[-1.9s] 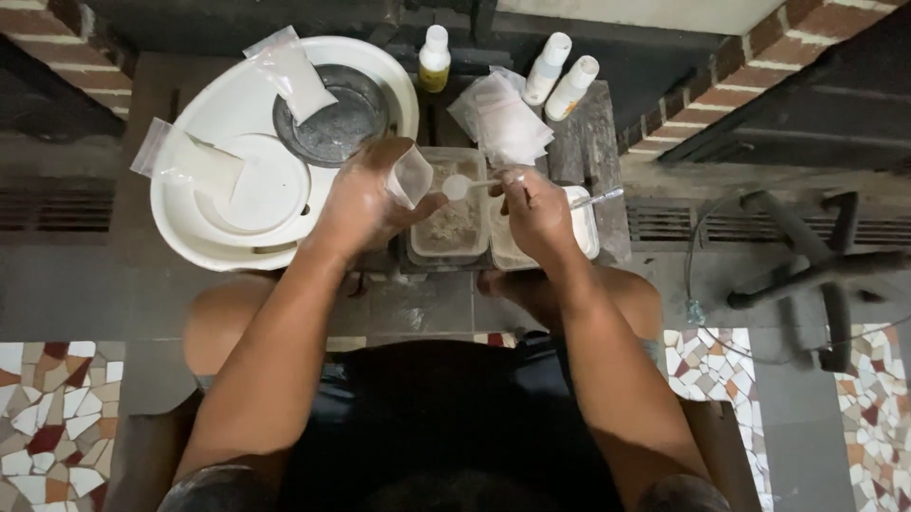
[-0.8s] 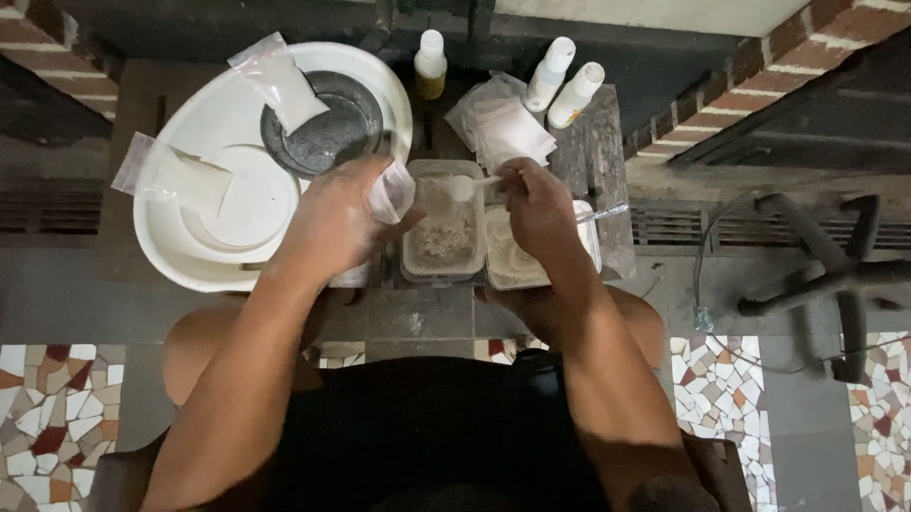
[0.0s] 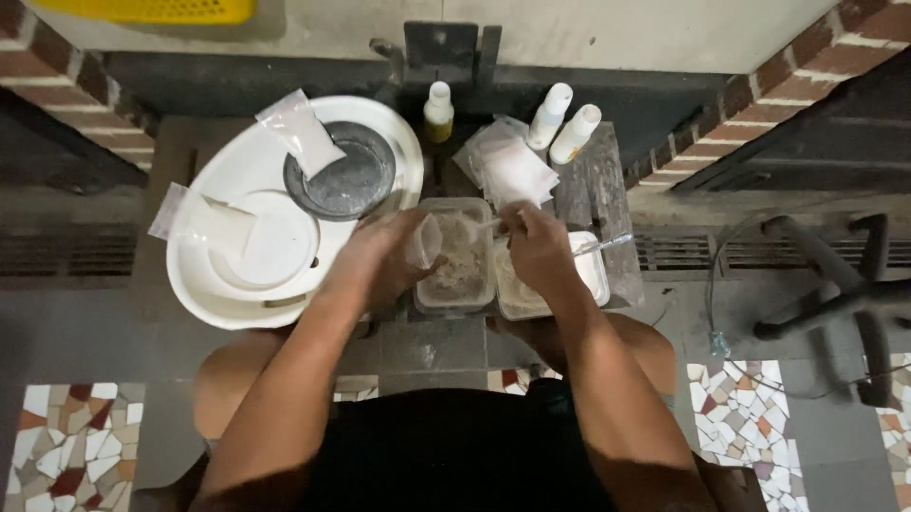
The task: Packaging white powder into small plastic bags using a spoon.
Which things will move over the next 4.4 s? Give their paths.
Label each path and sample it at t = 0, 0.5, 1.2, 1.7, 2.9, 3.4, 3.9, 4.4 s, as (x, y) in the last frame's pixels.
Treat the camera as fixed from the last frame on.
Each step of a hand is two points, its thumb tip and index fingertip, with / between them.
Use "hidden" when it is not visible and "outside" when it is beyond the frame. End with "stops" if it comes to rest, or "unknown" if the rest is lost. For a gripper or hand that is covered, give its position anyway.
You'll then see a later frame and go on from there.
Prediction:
white plastic spoon: (485, 228) (488, 226) (483, 228) (483, 228) (492, 222) (507, 218) (506, 209) (495, 218)
left hand: (426, 273)/(419, 214) (439, 271)/(437, 211) (433, 274)/(428, 214) (436, 272)/(435, 212) (435, 271)/(429, 218) (433, 269)/(426, 215) (424, 248)/(407, 204) (446, 238)/(425, 201)
right hand: (512, 217)/(502, 215) (507, 220)/(500, 221) (503, 222)/(500, 211) (504, 219)/(496, 217) (515, 213)/(506, 215) (544, 199)/(523, 218) (572, 189)/(554, 200) (538, 204)/(518, 215)

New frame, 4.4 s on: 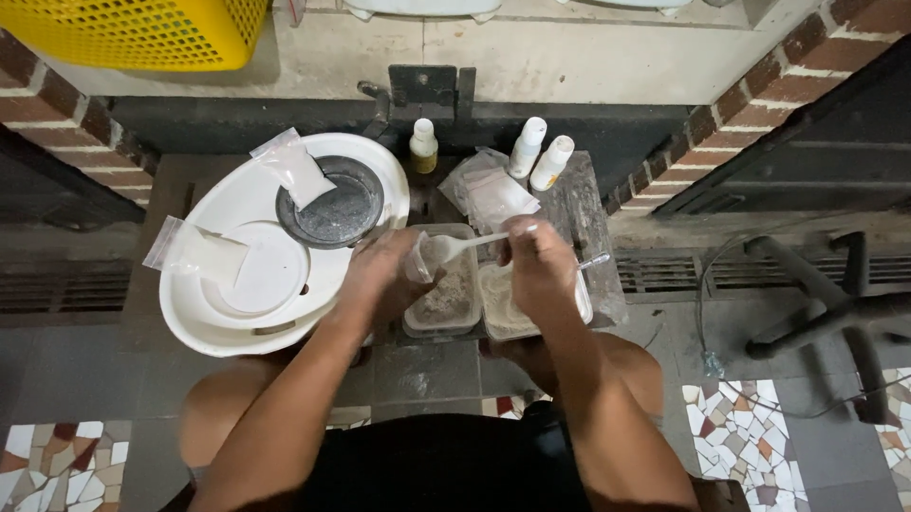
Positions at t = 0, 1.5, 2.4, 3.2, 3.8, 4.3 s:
white plastic spoon: (475, 242) (469, 240) (451, 258) (469, 247) (474, 244) (482, 241)
left hand: (432, 263)/(411, 230) (398, 291)/(395, 240) (438, 290)/(424, 241) (418, 291)/(404, 239) (424, 287)/(407, 237) (426, 285)/(407, 239)
right hand: (515, 228)/(497, 239) (494, 231)/(485, 231) (480, 258)/(463, 255) (487, 241)/(483, 238) (491, 243)/(488, 237) (519, 227)/(508, 235)

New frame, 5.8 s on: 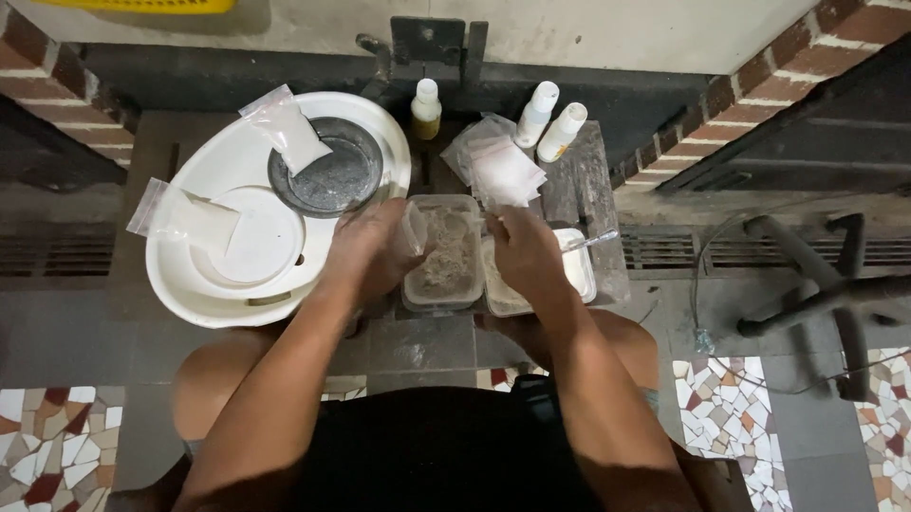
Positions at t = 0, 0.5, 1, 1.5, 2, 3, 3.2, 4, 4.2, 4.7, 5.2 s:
white plastic spoon: (475, 218) (476, 218) (478, 223) (490, 220) (486, 214) (465, 233) (454, 230) (477, 214) stops
left hand: (429, 261)/(409, 209) (430, 255)/(411, 205) (431, 259)/(413, 211) (429, 261)/(412, 209) (432, 257)/(410, 211) (414, 254)/(398, 209) (376, 227)/(382, 216) (421, 261)/(401, 206) (418, 263)/(400, 210) (414, 266)/(398, 212) (408, 262)/(395, 211)
right hand: (495, 222)/(494, 217) (489, 218)/(492, 213) (492, 221)/(493, 214) (515, 217)/(499, 217) (549, 189)/(530, 208) (487, 233)/(484, 220) (469, 230)/(463, 228) (498, 212)/(491, 208) (497, 214)/(489, 211) (499, 222)/(487, 213) (500, 212)/(494, 207)

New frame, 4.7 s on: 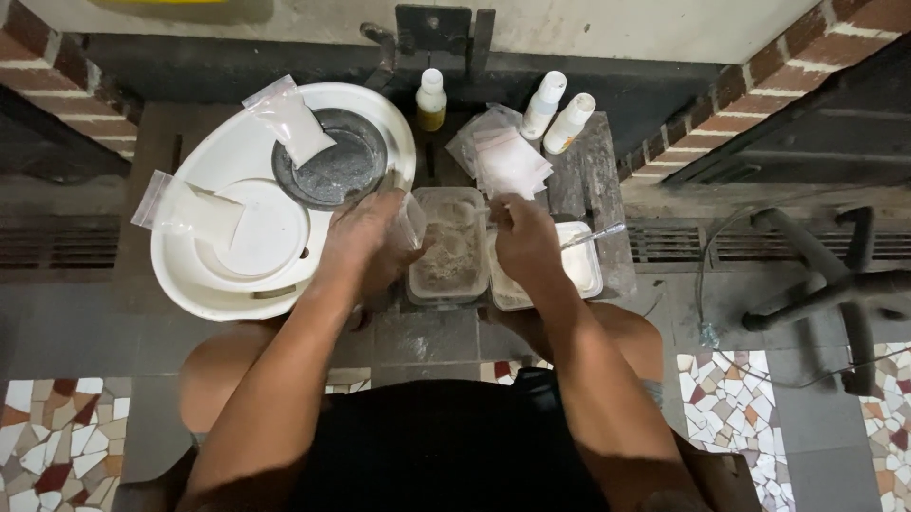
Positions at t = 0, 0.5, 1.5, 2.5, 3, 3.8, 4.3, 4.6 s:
small clear plastic zip bag: (408, 222) (408, 223) (427, 235) (418, 229) (420, 228) (426, 231) stops
white plastic spoon: (477, 210) (482, 210) (453, 234) (486, 217) (480, 219) (508, 205) (481, 216) (461, 224)
left hand: (418, 259)/(401, 205) (411, 256)/(398, 204) (441, 264)/(426, 211) (432, 258)/(414, 201) (431, 260)/(417, 205) (438, 260)/(421, 211) (438, 259)/(426, 212) (445, 261)/(431, 213)
right hand: (504, 215)/(491, 206) (505, 205)/(498, 199) (476, 232)/(462, 219) (503, 214)/(500, 206) (496, 213)/(493, 209) (538, 199)/(530, 206) (517, 206)/(508, 208) (507, 221)/(487, 214)

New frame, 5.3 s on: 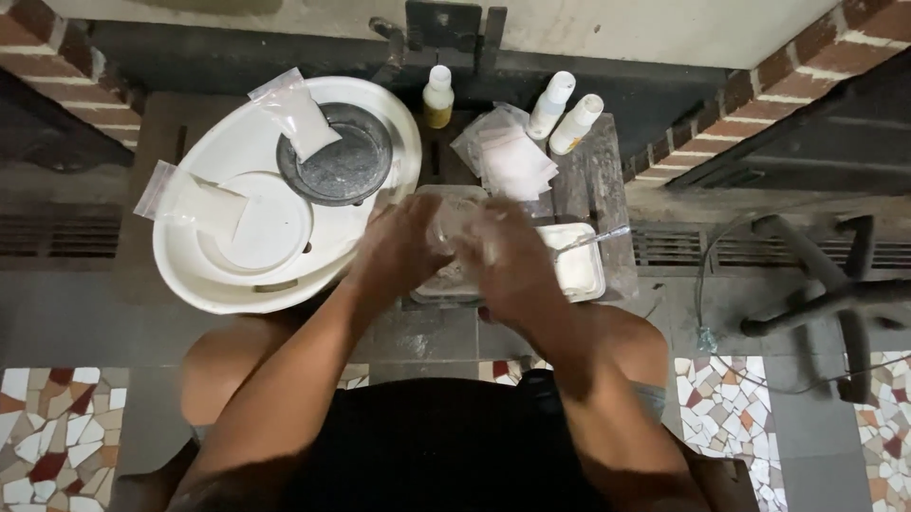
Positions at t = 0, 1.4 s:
right hand: (456, 241)/(464, 226) (453, 242)/(482, 274)

